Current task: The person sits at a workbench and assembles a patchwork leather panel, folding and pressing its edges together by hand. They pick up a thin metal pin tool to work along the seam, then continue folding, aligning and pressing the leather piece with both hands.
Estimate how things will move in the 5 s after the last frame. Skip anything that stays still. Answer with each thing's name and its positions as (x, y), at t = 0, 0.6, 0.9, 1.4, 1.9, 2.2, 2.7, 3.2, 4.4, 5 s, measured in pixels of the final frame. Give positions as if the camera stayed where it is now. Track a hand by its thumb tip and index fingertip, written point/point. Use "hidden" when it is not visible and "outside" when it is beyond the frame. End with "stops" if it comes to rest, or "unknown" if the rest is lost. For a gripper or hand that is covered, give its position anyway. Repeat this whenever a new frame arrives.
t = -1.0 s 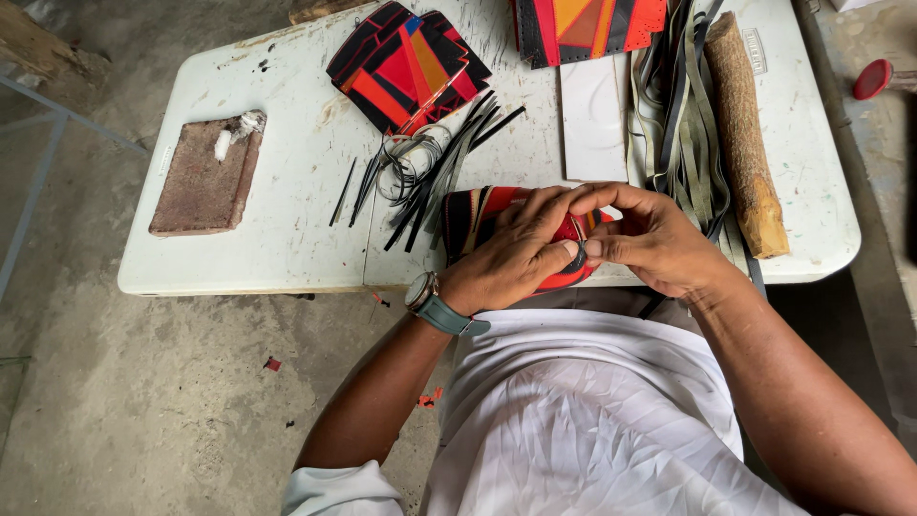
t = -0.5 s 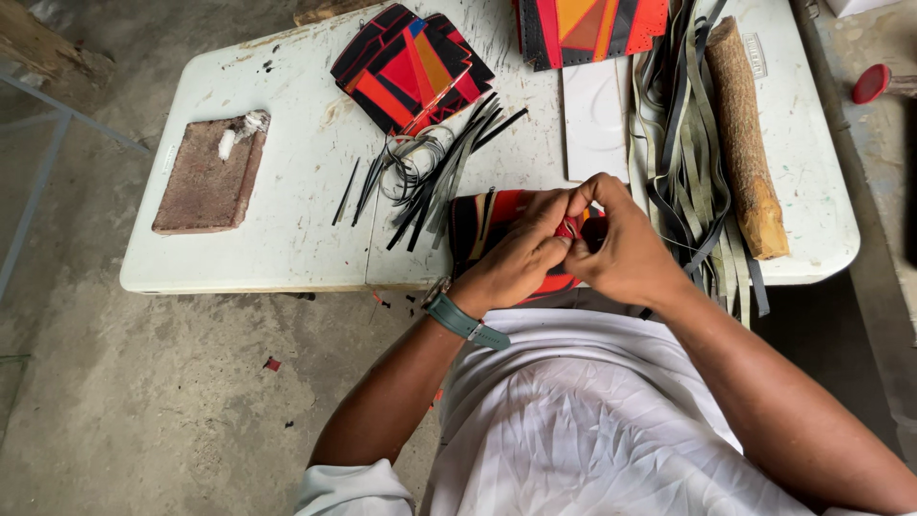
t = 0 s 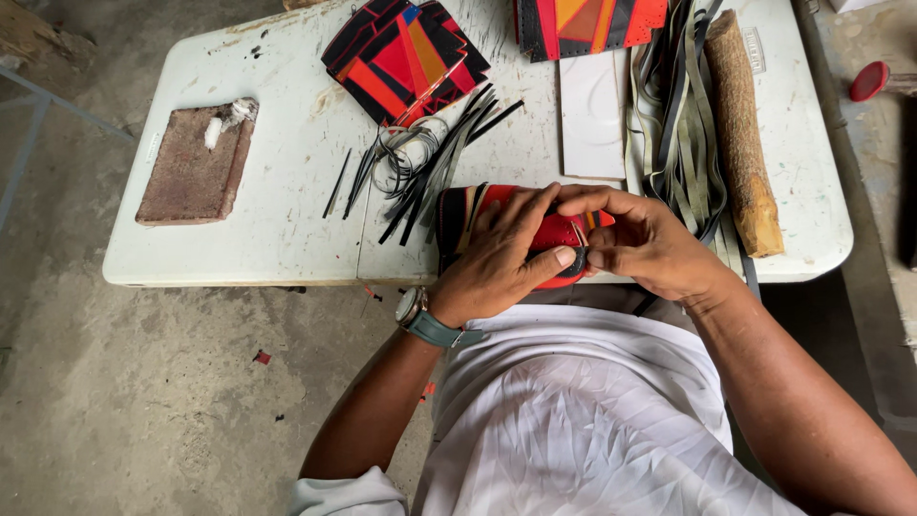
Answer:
red and black patchwork leather pouch with zipper: (521, 232) (516, 239) (515, 240) (516, 241) (513, 241) (512, 240) (510, 237) (510, 242) (502, 231) (506, 236)
thin metal pin tool: (579, 234) (570, 252) (572, 252) (570, 252) (569, 252) (571, 252) (574, 252) (574, 262) (569, 266) (564, 283)
left hand: (568, 256)/(549, 182) (561, 275)/(556, 194) (560, 273)/(556, 192) (568, 270)/(561, 194) (562, 271)/(556, 191) (571, 268)/(556, 188) (572, 287)/(557, 194) (574, 302)/(559, 199) (554, 265)/(547, 213) (552, 278)/(542, 216)
right hand: (592, 261)/(566, 215) (591, 274)/(560, 225) (591, 265)/(566, 220) (582, 269)/(568, 222) (582, 267)/(566, 221) (574, 269)/(559, 222) (598, 265)/(564, 216) (593, 278)/(566, 220) (582, 268)/(569, 214) (569, 281)/(563, 230)

